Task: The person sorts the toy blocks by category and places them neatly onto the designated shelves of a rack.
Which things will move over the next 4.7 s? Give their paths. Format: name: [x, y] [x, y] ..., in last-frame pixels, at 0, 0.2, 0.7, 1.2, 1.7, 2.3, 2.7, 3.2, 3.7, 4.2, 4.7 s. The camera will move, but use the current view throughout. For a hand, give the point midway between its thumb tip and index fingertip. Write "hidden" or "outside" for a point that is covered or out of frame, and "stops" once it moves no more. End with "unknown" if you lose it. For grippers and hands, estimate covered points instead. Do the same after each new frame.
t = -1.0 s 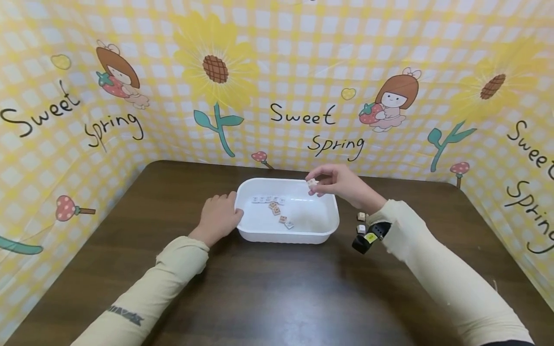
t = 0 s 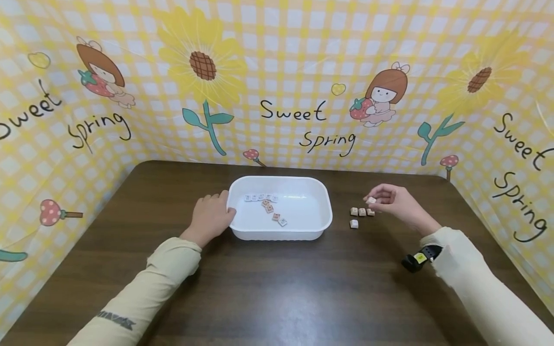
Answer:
beige toy block: [370, 201] [382, 205] [382, 210] stops
beige toy block: [276, 217] [276, 217] [276, 217] [276, 217] [276, 217] [276, 217] [276, 217] [276, 217] [276, 217] [277, 216] [274, 194]
right hand: [357, 201] [369, 204] [371, 209] [370, 213] [369, 213] [365, 181] [304, 159] [261, 202] [264, 219] [266, 221] [263, 203]

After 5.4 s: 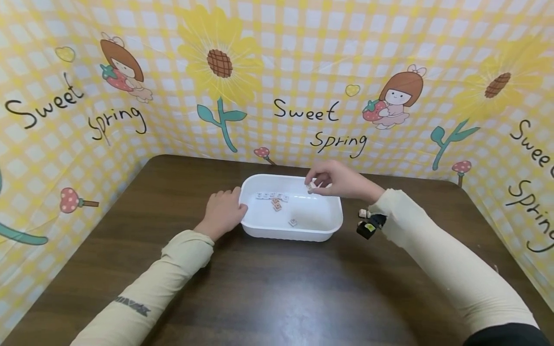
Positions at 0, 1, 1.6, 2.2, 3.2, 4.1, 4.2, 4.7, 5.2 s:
beige toy block: [312, 185] [397, 209] [399, 214] stops
beige toy block: [278, 207] [278, 207] [278, 207] [278, 207] [278, 207] [278, 207] [277, 207] [277, 189] [296, 199]
right hand: [300, 190] [386, 210] [387, 215] [387, 214] [293, 176] [265, 212] [264, 210] [266, 193] [286, 201]

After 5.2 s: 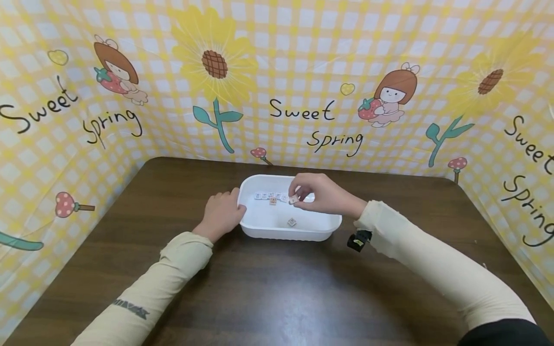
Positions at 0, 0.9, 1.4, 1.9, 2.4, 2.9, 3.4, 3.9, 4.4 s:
beige toy block: [293, 199] [358, 194] [403, 209] [405, 215] stops
right hand: [283, 201] [346, 195] [389, 209] [393, 215] [391, 214] [390, 191] [307, 171] [261, 201] [256, 205]

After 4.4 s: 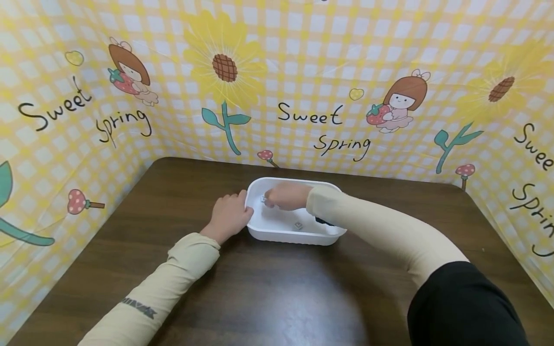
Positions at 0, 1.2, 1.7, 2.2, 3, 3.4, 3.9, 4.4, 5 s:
beige toy block: [275, 204] [341, 199] [398, 200] [417, 211] [421, 221] stops
right hand: [262, 207] [327, 202] [383, 199] [401, 210] [406, 221] stops

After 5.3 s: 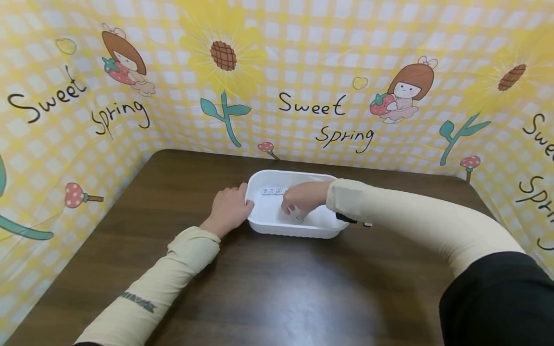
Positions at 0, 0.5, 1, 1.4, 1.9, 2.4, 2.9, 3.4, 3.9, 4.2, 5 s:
white toy block: [299, 217] [299, 217] [293, 198] [292, 196] [333, 200] [383, 217] [380, 222] stops
right hand: [285, 216] [289, 218] [278, 206] [281, 199] [320, 203] [372, 217] [370, 223] [376, 209] [306, 177] [282, 193] [281, 196]

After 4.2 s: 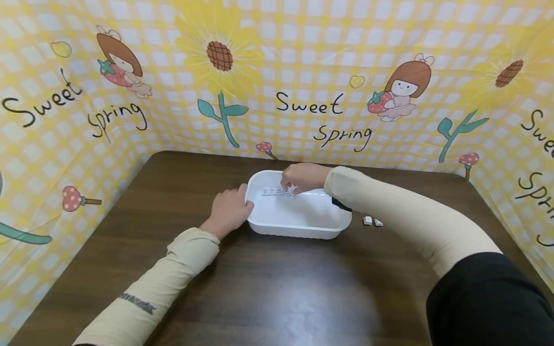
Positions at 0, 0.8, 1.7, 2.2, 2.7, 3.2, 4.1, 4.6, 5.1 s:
white toy block: [292, 193] [291, 192] [319, 202] [337, 206] [380, 212] [397, 214] [391, 222] stops
right hand: [280, 193] [279, 196] [307, 204] [324, 207] [362, 212] [382, 213] [378, 223] [386, 215] [335, 158]

